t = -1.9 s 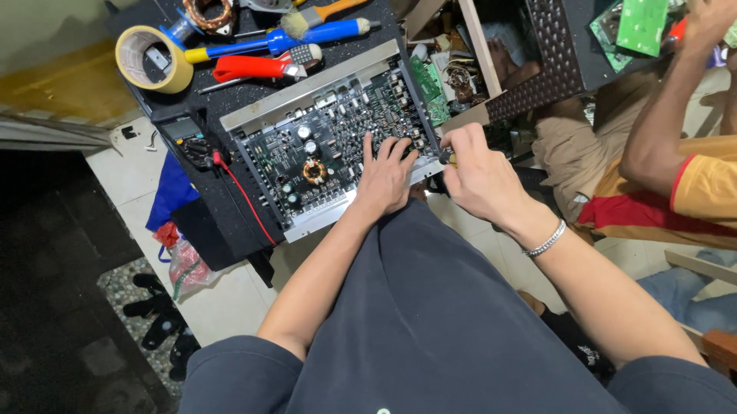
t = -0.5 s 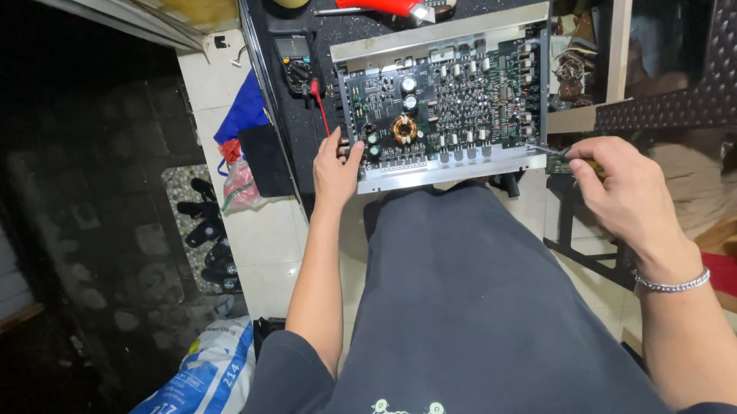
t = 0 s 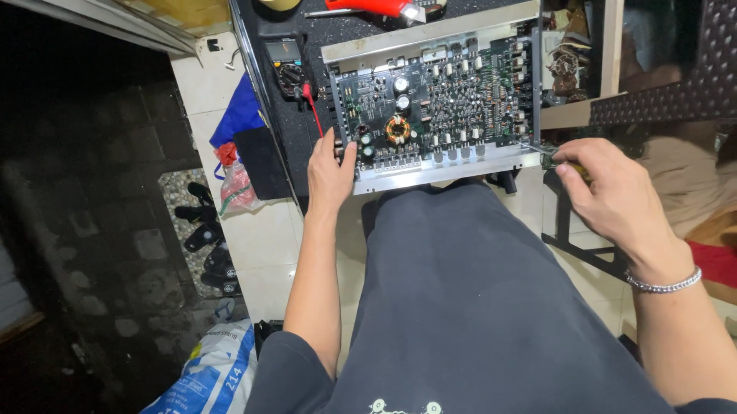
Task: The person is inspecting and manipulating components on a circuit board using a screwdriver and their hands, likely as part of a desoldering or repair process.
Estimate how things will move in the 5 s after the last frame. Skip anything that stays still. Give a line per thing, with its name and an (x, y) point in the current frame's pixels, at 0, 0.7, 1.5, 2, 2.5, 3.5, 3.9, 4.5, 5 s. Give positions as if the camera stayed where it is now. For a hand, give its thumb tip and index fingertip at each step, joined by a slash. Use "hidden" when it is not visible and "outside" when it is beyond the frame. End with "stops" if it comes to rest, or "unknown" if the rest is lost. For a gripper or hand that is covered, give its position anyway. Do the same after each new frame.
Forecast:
yellow and black screwdriver: (562, 159) (570, 167) (580, 152) (581, 153) (580, 148) (578, 165) (573, 159) (570, 148) (563, 162)
left hand: (351, 147)/(335, 130) (485, 152)/(473, 125) (505, 156)/(517, 140) (501, 161)/(515, 141) (503, 158)/(517, 137) (497, 163)/(511, 142) stops
right hand: (566, 170)/(564, 154) (576, 182)/(567, 176) (582, 161)/(597, 145) (587, 169)/(584, 156) (590, 153)/(591, 145) (577, 169)/(591, 184) (573, 164)/(586, 156) (577, 159)/(570, 153) (560, 174)/(567, 164)

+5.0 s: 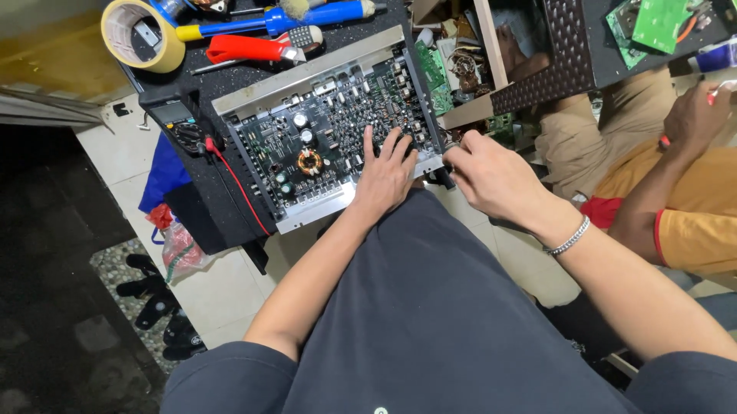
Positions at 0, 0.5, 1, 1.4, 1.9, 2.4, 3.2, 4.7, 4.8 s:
right hand: (452, 176)/(456, 165) (469, 159)/(463, 154) (450, 160)/(452, 147) (457, 150)/(455, 145) (452, 160)/(457, 146) (458, 162)/(457, 151) (460, 172)/(468, 161) (460, 165)/(470, 169) (459, 163)/(472, 168)

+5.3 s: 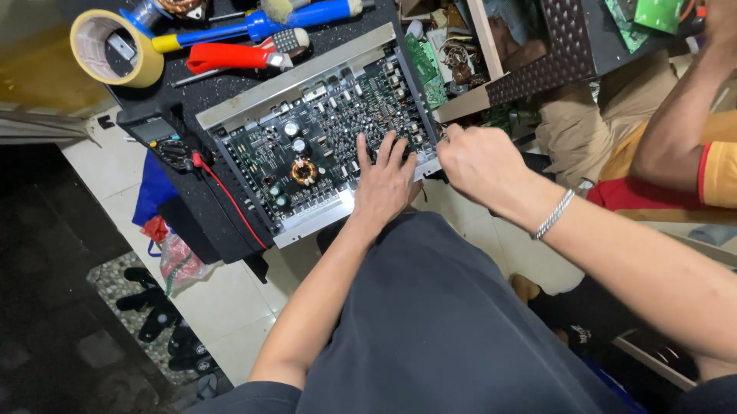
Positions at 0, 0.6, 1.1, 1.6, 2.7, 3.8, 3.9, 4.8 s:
yellow and black screwdriver: (453, 153) (451, 145) (449, 153) (447, 164) (452, 156) (438, 160) (441, 158) (459, 161)
right hand: (452, 144)/(456, 151) (442, 151)/(446, 153) (454, 157)/(456, 145) (454, 168)/(453, 159) (457, 155)/(466, 151) (455, 179)/(445, 169) (461, 176)/(456, 163) (462, 147)/(460, 149)

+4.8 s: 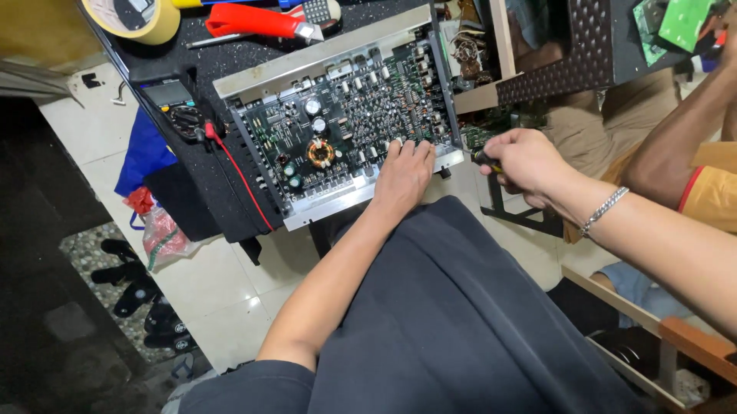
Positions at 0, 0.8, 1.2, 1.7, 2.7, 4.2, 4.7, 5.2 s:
yellow and black screwdriver: (486, 161) (488, 150) (478, 156) (473, 141) (471, 148) hidden hidden (473, 145)
left hand: (430, 154)/(430, 145) (425, 155)/(425, 148) (429, 154)/(431, 144) (431, 154)/(427, 150) (422, 156)/(423, 152) stops
right hand: (492, 147)/(488, 149) (489, 139)/(487, 143) (476, 168)/(475, 148) (475, 150)/(477, 143) (482, 159)/(475, 154) (464, 160)/(461, 158) (471, 161)/(464, 156) (476, 137)/(472, 145)

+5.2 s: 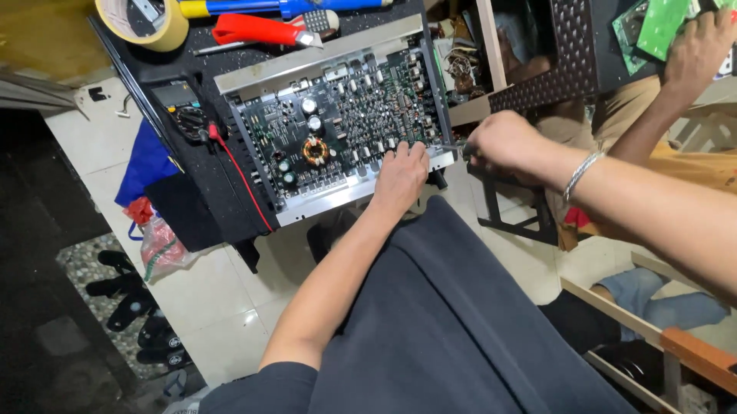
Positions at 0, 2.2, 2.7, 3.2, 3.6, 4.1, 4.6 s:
yellow and black screwdriver: (470, 148) hidden hidden hidden (249, 50) (140, 7) (143, 21)
left hand: (421, 157)/(418, 158) (146, 16)/(144, 13) (147, 17)/(145, 19) (109, 2)/(106, 7) (108, 150)/(128, 157) (211, 305)/(228, 303) (252, 310)/(266, 309)

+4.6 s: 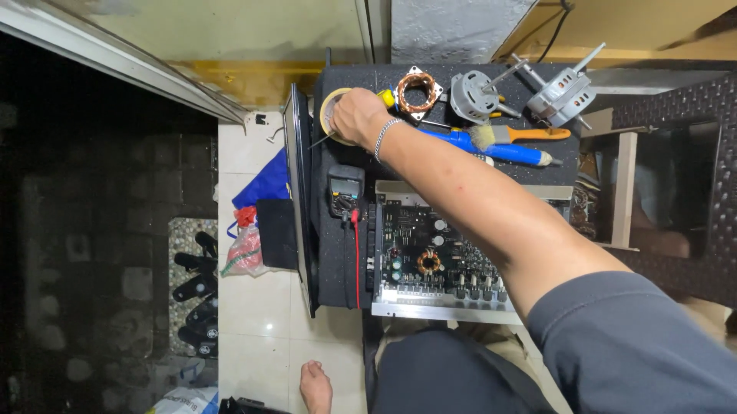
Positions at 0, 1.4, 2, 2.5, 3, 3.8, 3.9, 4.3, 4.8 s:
yellow and black screwdriver: (349, 122) (626, 374) (621, 380) (614, 389) (609, 397) (650, 408) (642, 412) (608, 407) (603, 407)
small metal clamp plate: hidden (582, 331) (580, 341) (576, 351) (560, 354) (517, 303) (519, 304) (517, 298) (516, 298)
left hand: (310, 363)/(320, 366) (606, 369)/(605, 360) (615, 384)/(618, 388) (618, 392)/(611, 388) (570, 380)/(564, 370) (517, 314)/(516, 306) (520, 314)/(520, 307) (515, 311)/(519, 299) (511, 311)/(515, 299)
right hand: (346, 121)/(353, 123) (599, 348)/(596, 333) (589, 359)/(586, 343) (589, 366)/(582, 351) (583, 377)/(576, 372) outside/(653, 407) outside/(649, 412) outside/(621, 409) outside/(610, 409)

